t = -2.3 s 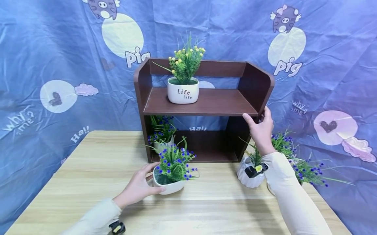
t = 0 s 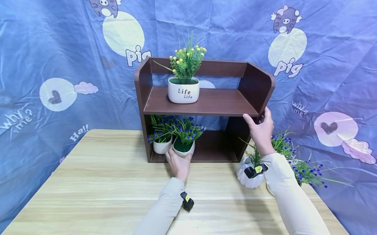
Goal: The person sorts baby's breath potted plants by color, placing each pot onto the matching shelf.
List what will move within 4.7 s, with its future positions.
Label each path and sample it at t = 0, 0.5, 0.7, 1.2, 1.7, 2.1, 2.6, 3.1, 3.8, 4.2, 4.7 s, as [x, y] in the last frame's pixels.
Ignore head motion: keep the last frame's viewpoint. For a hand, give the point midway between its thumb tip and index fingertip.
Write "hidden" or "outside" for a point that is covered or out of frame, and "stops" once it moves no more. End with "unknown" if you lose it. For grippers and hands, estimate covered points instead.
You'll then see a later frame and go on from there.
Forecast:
left hand: [185, 149] [185, 149] [185, 149] [185, 148] [183, 151] [183, 150] [184, 148] [184, 144] [189, 152] [191, 154] [194, 153]

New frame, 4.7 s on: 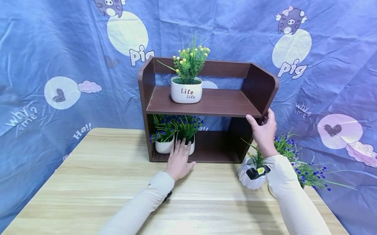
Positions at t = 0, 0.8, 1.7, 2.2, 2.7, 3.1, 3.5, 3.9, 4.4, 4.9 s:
left hand: [196, 153] [196, 155] [165, 138] [145, 101] [151, 94] [154, 97] stops
right hand: [260, 109] [261, 109] [261, 109] [261, 109] [261, 109] [261, 109] [261, 109] [264, 111] [273, 132] [289, 157]

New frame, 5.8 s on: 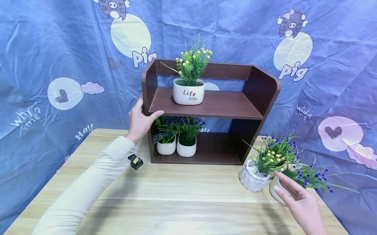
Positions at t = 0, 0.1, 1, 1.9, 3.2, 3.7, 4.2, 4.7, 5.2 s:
yellow flowers in ribbed white pot: [258, 170] [258, 170] [258, 170] [252, 169] [251, 169] [244, 167] [241, 154] [242, 135] [244, 102]
right hand: [281, 181] [277, 184] [270, 187] [262, 177] [256, 176] [248, 174] [245, 163] [246, 145] [246, 110]

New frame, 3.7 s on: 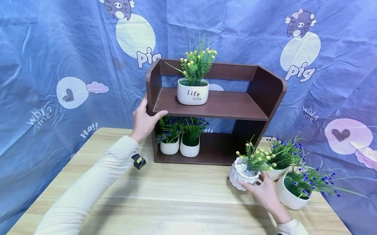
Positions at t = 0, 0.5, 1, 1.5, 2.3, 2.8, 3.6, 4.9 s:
yellow flowers in ribbed white pot: [248, 169] [245, 156] [247, 137] [249, 103] [240, 85] stops
right hand: [252, 176] [249, 165] [250, 147] [251, 111] [243, 86] [241, 88] [241, 89] [254, 107]

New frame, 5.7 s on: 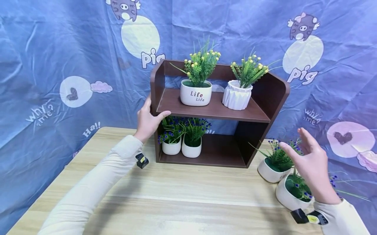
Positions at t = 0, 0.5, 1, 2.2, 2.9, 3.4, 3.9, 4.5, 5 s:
purple flowers in white oval pot: [298, 189] [298, 189] [298, 189] [298, 189] [299, 187] [299, 187] [299, 189] [292, 191] [270, 187]
right hand: [299, 136] [333, 153] [331, 171] [314, 205] [308, 194] [305, 193] [306, 194] [300, 199] [280, 196]

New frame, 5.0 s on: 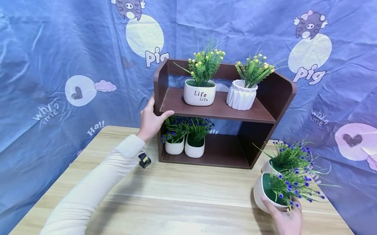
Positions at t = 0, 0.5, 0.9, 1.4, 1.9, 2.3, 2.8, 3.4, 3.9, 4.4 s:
purple flowers in white oval pot: [277, 189] [260, 178] [245, 166] [233, 151] [223, 141] [216, 139] stops
right hand: [285, 198] [264, 185] [251, 173] [238, 156] [226, 145] [222, 141] [221, 143] [222, 143] [224, 147] [234, 156]

